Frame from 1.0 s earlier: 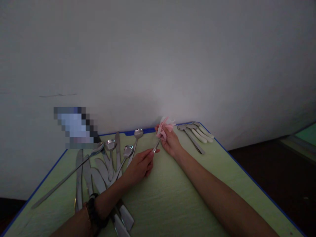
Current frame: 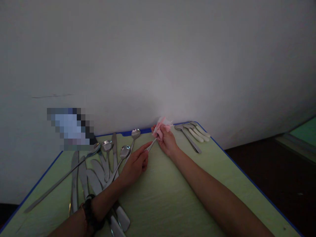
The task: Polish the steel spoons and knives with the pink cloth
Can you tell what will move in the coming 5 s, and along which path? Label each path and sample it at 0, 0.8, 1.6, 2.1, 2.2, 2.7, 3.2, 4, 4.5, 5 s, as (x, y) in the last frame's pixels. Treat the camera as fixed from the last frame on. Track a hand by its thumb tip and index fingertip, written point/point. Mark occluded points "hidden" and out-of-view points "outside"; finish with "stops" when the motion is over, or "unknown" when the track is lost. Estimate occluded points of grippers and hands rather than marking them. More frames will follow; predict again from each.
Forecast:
pink and white cloth: (162, 128) (158, 129) (154, 130) (154, 130) (154, 130) (154, 131) (153, 131) (159, 128) (157, 128) (155, 130)
steel spoon: (153, 142) (151, 144) (150, 149) (150, 149) (150, 149) (150, 149) (149, 148) stops
right hand: (160, 124)/(158, 124) (153, 128)/(152, 128) (150, 131)/(148, 130) (150, 131)/(148, 131) (150, 131)/(148, 131) (150, 132)/(148, 131) (151, 134)/(147, 132) (160, 123)/(155, 127) (155, 126)/(152, 128) (152, 129)/(148, 131)

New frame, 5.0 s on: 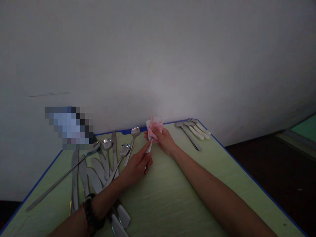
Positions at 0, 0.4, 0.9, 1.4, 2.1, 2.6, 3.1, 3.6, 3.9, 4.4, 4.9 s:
pink and white cloth: (155, 128) (162, 124) (156, 127) (161, 125) (159, 126) (158, 127) (165, 124) (167, 125) (166, 125) (164, 126) (162, 126)
steel spoon: (151, 144) (154, 143) (151, 143) (153, 144) (154, 146) (154, 146) (157, 144) (156, 145) stops
left hand: (151, 152)/(152, 141) (153, 151)/(156, 148) (152, 150)/(154, 157) (152, 152)/(154, 159) (153, 154)/(155, 161) (155, 155)/(157, 162) (154, 153)/(156, 161) (151, 154)/(143, 166) (150, 154)/(142, 167) (153, 157)/(146, 173) (153, 156)/(147, 174)
right hand: (152, 126)/(148, 128) (164, 119)/(155, 124) (152, 125)/(149, 127) (159, 121)/(155, 122) (155, 124)/(154, 126) (154, 126)/(154, 128) (163, 120)/(159, 123) (168, 118)/(163, 121) (165, 118)/(162, 123) (162, 119)/(161, 126) (159, 122)/(157, 125)

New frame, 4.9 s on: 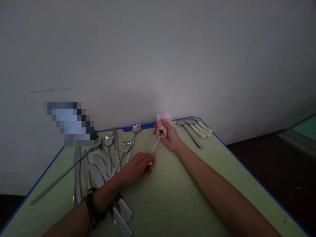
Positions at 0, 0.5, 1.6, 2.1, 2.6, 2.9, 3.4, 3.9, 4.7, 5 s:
pink and white cloth: (163, 123) (160, 123) (157, 126) stops
steel spoon: (157, 144) (156, 145) (156, 147) stops
left hand: (155, 153)/(149, 171) (159, 156)/(151, 171) (160, 157)/(157, 165) (160, 157)/(157, 165) (159, 154)/(156, 167) (160, 156)/(155, 167) (160, 157)/(152, 167) (161, 160)/(153, 169) (159, 161)/(153, 168) (160, 159)/(153, 166)
right hand: (161, 119)/(158, 122) (157, 125)/(155, 124) (154, 127)/(152, 128) (154, 128)/(152, 128) (153, 128)/(151, 128) (153, 128)/(151, 128) (153, 128)/(151, 129) (152, 129)/(151, 130) (151, 128)/(150, 129) (151, 125)/(150, 128)

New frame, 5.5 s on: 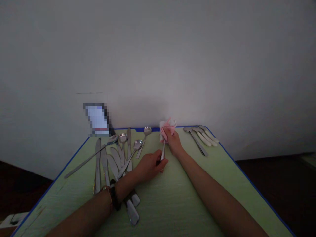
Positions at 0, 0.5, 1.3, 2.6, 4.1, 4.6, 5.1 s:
pink and white cloth: (167, 128) (166, 129) (166, 128) (167, 127) (169, 126) (172, 126) (160, 131)
steel spoon: (163, 149) (162, 145) (160, 145) (160, 140) (161, 135) (160, 134) (157, 135)
left hand: (166, 160)/(162, 162) (164, 153)/(162, 157) (163, 153)/(161, 160) (154, 144)/(155, 157) (156, 142)/(159, 144) (155, 142)/(158, 148) (157, 146)/(160, 153)
right hand: (164, 127)/(161, 131) (165, 126)/(159, 131) (165, 124)/(162, 133) (167, 126)/(166, 125) (173, 125)/(170, 123) (173, 123)/(170, 121) (162, 127)/(159, 131)

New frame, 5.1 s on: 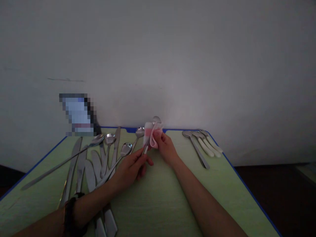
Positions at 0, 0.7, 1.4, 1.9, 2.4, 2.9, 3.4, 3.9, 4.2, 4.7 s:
pink and white cloth: (154, 134) (166, 131) (166, 131) (165, 129) (157, 128) (157, 132) (161, 131) (161, 133) (163, 134) (160, 132)
steel spoon: (149, 140) (153, 145) (157, 149) (156, 145) (151, 141) (151, 150) stops
left hand: (149, 154)/(152, 162) (149, 155)/(155, 153) (155, 160)/(155, 163) (150, 154)/(149, 160) (147, 150)/(149, 155) (152, 161)/(151, 168) (152, 160)/(154, 166) stops
right hand: (156, 131)/(152, 134) (169, 126)/(165, 123) (168, 126)/(164, 122) (167, 128)/(165, 126) (163, 129)/(160, 129) (157, 136)/(158, 136) (162, 131)/(162, 129) (160, 137)/(157, 132) (161, 136)/(157, 132) (157, 132)/(154, 132)

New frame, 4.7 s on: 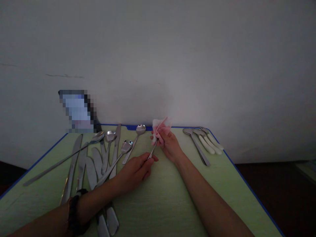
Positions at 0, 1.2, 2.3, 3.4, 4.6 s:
steel spoon: (154, 148) (153, 149) (153, 149) (152, 152) (147, 146)
left hand: (153, 158)/(157, 161) (154, 158)/(157, 162) (154, 161)/(156, 165) (156, 162)/(156, 167) (147, 147)/(146, 147)

